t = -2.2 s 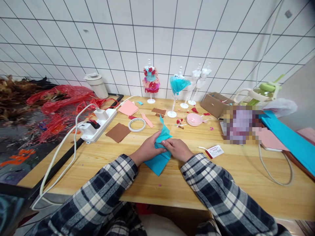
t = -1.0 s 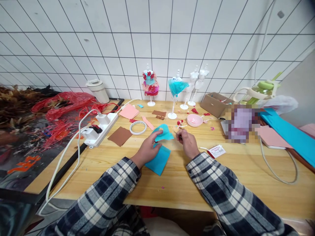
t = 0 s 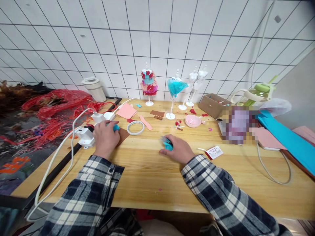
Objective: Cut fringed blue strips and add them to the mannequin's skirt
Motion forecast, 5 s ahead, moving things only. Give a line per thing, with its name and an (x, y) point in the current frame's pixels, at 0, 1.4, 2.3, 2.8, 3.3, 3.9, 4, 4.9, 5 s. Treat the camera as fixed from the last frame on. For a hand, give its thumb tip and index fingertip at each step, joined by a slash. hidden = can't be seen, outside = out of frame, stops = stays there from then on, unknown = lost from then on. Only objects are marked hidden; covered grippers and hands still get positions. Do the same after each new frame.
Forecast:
thin blue paper sheet: (168, 145) (168, 152) (168, 152) (169, 157) (167, 158) (167, 155) (167, 154) (164, 153) (164, 153)
stack of blue paper squares: (116, 128) (113, 137) stops
black thread snips: (166, 140) (172, 132) stops
small white tape strip: (202, 149) (202, 149) (217, 149) (171, 139) (163, 146) (165, 149) (165, 150) (166, 142) (166, 142)
left hand: (117, 128)/(118, 121) (155, 149)/(158, 149) (156, 148)/(159, 149) (165, 134)/(166, 144) (167, 146)/(165, 149) (166, 151)/(165, 152) (166, 151)/(164, 152) (166, 144)/(166, 147) (166, 141)/(166, 145)
right hand: (163, 147)/(165, 138) (205, 150)/(206, 151) (216, 145)/(215, 151) (174, 139)/(174, 139) (169, 145)/(166, 144) (168, 148)/(167, 147) (168, 148)/(167, 148) (168, 145)/(166, 145) (169, 147)/(163, 148)

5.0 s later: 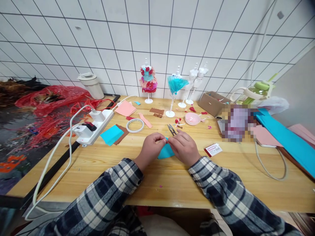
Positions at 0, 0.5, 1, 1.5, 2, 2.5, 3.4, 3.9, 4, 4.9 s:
small white tape strip: (166, 139) (159, 132) (162, 136) (159, 130) (163, 132) (169, 137) (164, 140) (161, 138) (162, 138) (168, 140)
left hand: (166, 139)/(166, 143) (159, 133)/(160, 132) (163, 137)/(164, 136) (157, 137)/(160, 128) (163, 143)/(166, 133) (166, 143)/(167, 140) (162, 141)/(164, 143) (160, 142)/(163, 143) (161, 142)/(164, 143) (163, 146)/(167, 147)
right hand: (169, 145)/(163, 145) (207, 144)/(206, 140) (208, 147)/(212, 142) (164, 141)/(161, 134) (168, 140)/(165, 135) (170, 137)/(171, 139) (166, 142)/(163, 142) (164, 143)/(161, 140) (165, 143)/(162, 140) (169, 138)/(169, 140)

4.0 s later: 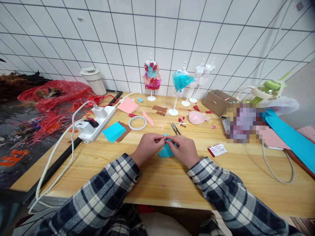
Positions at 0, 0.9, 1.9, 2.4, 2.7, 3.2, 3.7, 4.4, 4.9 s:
thin blue paper sheet: (166, 151) (166, 151) (166, 151) (166, 151) (166, 151) (170, 149) (170, 146) (163, 142) (163, 141)
small white tape strip: (165, 136) (171, 138) (168, 144) (169, 143) (169, 139) hidden hidden (187, 133) (189, 132)
left hand: (165, 140)/(167, 142) (167, 144)/(171, 145) (168, 146)/(170, 148) (169, 146)/(168, 148) (164, 140)/(165, 144) (171, 142)/(168, 144) (169, 139)/(168, 143) (187, 158)/(183, 151) (187, 155)/(184, 149)
right hand: (168, 142)/(165, 138) (172, 137)/(173, 138) (171, 144)/(168, 140) (172, 142)/(170, 142) (174, 138)/(172, 138) (171, 142)/(171, 142) (170, 141)/(167, 138) (189, 139)/(186, 134) (190, 134)/(191, 133)

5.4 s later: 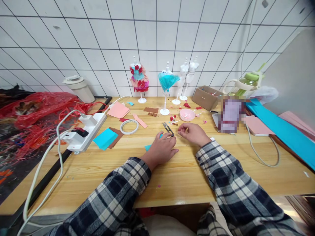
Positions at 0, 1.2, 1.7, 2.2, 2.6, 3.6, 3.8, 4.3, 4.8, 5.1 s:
thin blue paper sheet: (154, 142) (164, 145) (166, 146) (166, 145) (166, 145) (165, 143) (166, 144) (165, 144) (164, 144) (159, 141)
left hand: (178, 151)/(175, 146) (166, 144)/(165, 140) (167, 145)/(167, 140) (167, 145)/(166, 141) (167, 145)/(166, 141) (168, 145)/(167, 137) (168, 147)/(167, 142) (168, 147)/(167, 142) (165, 140)/(163, 136) (154, 142)/(158, 138)
right hand: (180, 132)/(179, 132) (179, 131)/(177, 130) (177, 133)/(174, 131) (177, 134)/(173, 131) (172, 137)/(174, 134) (173, 134)/(175, 130) (179, 131)/(174, 127) (177, 132)/(171, 130) (177, 130)/(172, 127) (167, 135)/(166, 131)

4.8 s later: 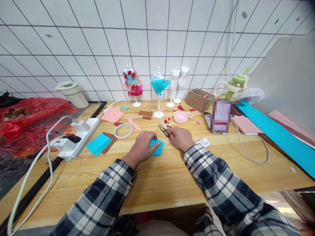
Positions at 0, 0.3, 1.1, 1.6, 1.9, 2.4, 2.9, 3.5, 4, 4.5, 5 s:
thin blue paper sheet: (157, 147) (153, 145) (149, 146) (151, 145) (153, 146) (153, 146) (154, 151) (155, 153) (154, 154) (155, 156) (155, 156)
black thread snips: (164, 130) (160, 127) (153, 132) stops
left hand: (159, 143)/(157, 139) (148, 145)/(152, 141) (150, 147)/(150, 142) (154, 143)/(155, 142) (153, 142)/(156, 137) (148, 143)/(155, 141) (144, 148)/(155, 147) (144, 150)/(156, 148) stops
right hand: (171, 132)/(166, 130) (161, 138)/(160, 134) (158, 151)/(156, 151) (157, 138)/(155, 134) (155, 143)/(155, 136) (163, 132)/(159, 133) (164, 134)/(161, 133) (166, 129)/(165, 131) (181, 129)/(181, 130) (174, 132)/(174, 133) (173, 134)/(172, 133)

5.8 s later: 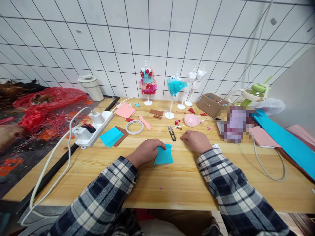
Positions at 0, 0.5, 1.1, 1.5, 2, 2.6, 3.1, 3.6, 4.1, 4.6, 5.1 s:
thin blue paper sheet: (164, 155) (165, 149) (164, 141) (163, 138) (163, 141) (164, 140) (165, 142) (166, 139) (163, 137) (165, 137) (165, 134)
left hand: (155, 149)/(166, 149) (157, 144)/(166, 143) (166, 142)/(166, 141) (166, 142)/(165, 141) (163, 135)/(165, 139) (165, 143)/(164, 141) (161, 143)/(164, 141) (161, 138)/(162, 130) (164, 140)/(161, 139) (163, 140)/(161, 144) (162, 135)/(161, 134)
right hand: (184, 138)/(182, 141) (170, 138)/(167, 133) (169, 136)/(166, 140) (165, 144)/(167, 140) (166, 142)/(169, 142) (168, 140)/(168, 137) (172, 141)/(170, 138) (169, 141)/(169, 133) (170, 138)/(171, 129) (169, 139)/(170, 139) (171, 135)/(173, 137)

